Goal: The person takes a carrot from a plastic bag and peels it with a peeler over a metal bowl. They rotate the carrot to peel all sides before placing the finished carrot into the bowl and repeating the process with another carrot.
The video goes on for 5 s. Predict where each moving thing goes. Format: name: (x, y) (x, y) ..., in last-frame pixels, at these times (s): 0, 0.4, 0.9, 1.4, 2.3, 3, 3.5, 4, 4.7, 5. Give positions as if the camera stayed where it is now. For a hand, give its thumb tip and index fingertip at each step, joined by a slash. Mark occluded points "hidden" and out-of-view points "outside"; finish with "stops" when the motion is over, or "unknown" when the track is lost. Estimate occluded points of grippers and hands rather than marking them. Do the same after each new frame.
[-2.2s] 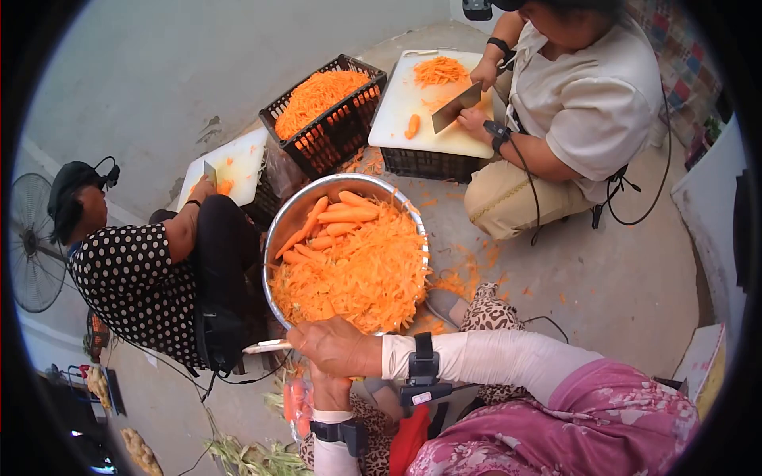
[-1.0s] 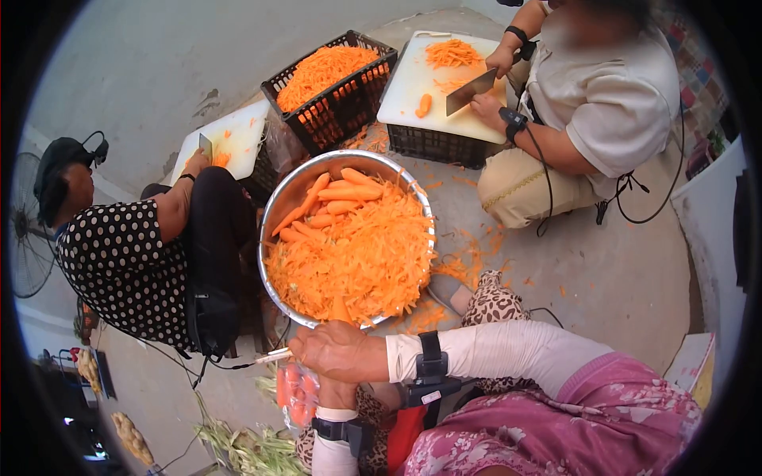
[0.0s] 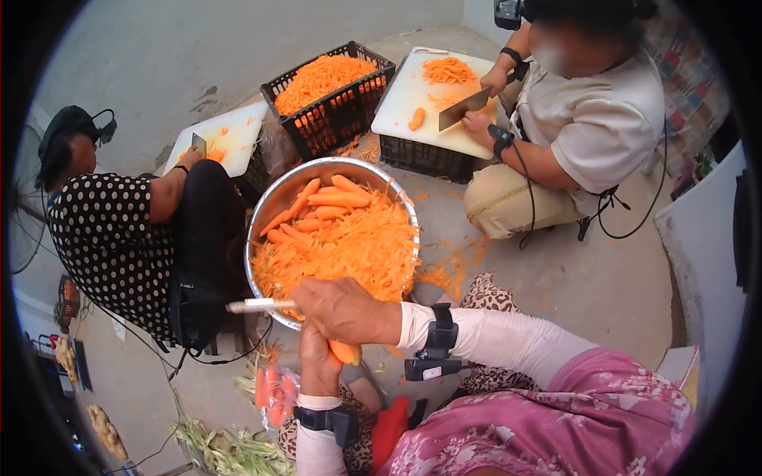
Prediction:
large orange carrot: (341, 346) (313, 318) (321, 333) (290, 298) (307, 279) (324, 312) (314, 315) (292, 305) (299, 308) (287, 304)
white vegetable peeler: (264, 306) (288, 292) (269, 296) (291, 243) (296, 219) (278, 224) (267, 232) (280, 237) (287, 284) (285, 270)
left hand: (318, 305)/(328, 294) (305, 306)/(303, 286) (308, 301)/(313, 288) (308, 302)/(281, 276) (324, 304)/(296, 276) (292, 313)/(328, 300) (294, 312)/(336, 305) (267, 297)/(299, 289) (271, 297)/(302, 287) (260, 297)/(283, 283)
right hand: (313, 319)/(307, 307) (325, 300)/(322, 289) (303, 302)/(304, 298) (295, 277)/(305, 274) (296, 258)/(298, 243) (313, 254)/(295, 251) (301, 269)/(288, 260) (297, 256)/(288, 238) (317, 276)/(311, 271) (299, 291)/(307, 293)

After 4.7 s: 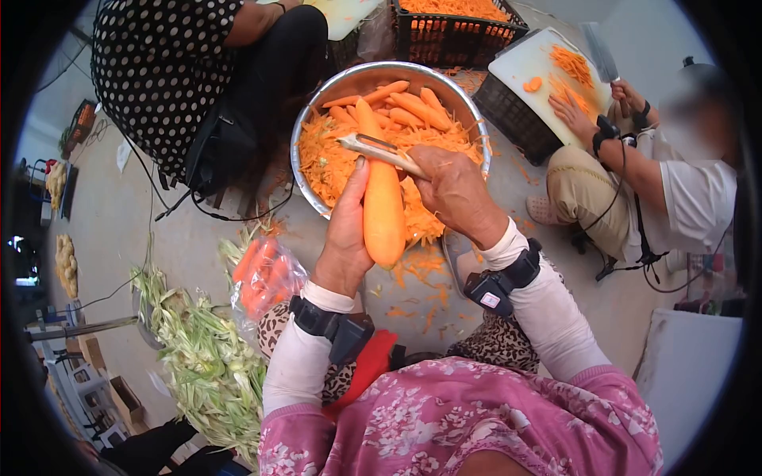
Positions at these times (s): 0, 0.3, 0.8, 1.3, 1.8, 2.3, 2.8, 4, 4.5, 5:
large orange carrot: (380, 187) (367, 175) (356, 179) (351, 169) (341, 165) (333, 165) (295, 195) (314, 172) (330, 170) (346, 168)
white vegetable peeler: (383, 152) (396, 136) (400, 149) (388, 150) (383, 145) (365, 145) (320, 174) (342, 156) (355, 147) (370, 138)
left hand: (354, 158)/(394, 166) (341, 152)/(373, 150) (335, 159)/(359, 158) (328, 146)/(341, 144) (310, 146)/(330, 143) (305, 140)/(332, 138) (264, 181)/(298, 176) (300, 159)/(323, 157) (337, 161)/(353, 158) (353, 161)/(369, 149)
right hand: (423, 160)/(420, 152) (403, 165)/(403, 173) (401, 186)/(400, 188) (384, 191)/(377, 177) (377, 184)/(366, 179) (353, 180)/(348, 183) (310, 214)/(310, 201) (331, 185)/(328, 186) (359, 180)/(353, 179) (375, 170)/(374, 159)

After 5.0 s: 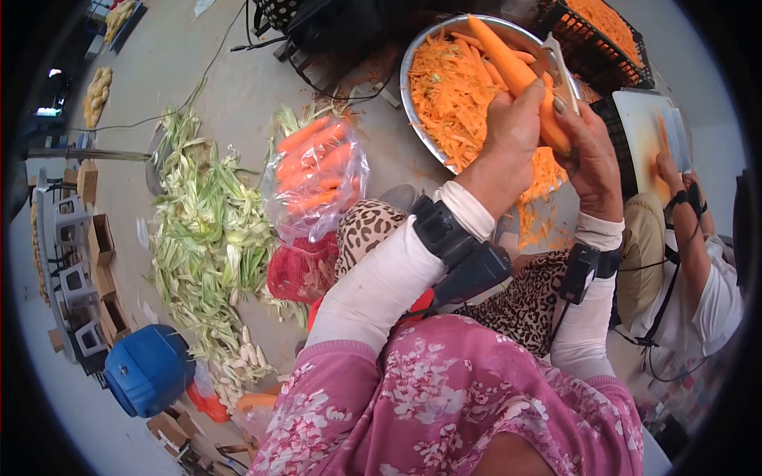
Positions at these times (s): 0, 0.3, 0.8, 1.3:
large orange carrot: (522, 83) (527, 84) (522, 77) (539, 130)
white vegetable peeler: (562, 74) (567, 75) (560, 80) (561, 125)
left hand: (536, 81)/(546, 83) (545, 87)/(552, 87) (544, 95)/(527, 91) (285, 180)/(279, 172)
right hand: (560, 100)/(546, 94) (568, 104)/(554, 96) (567, 105)/(553, 106) (558, 127)/(554, 135)

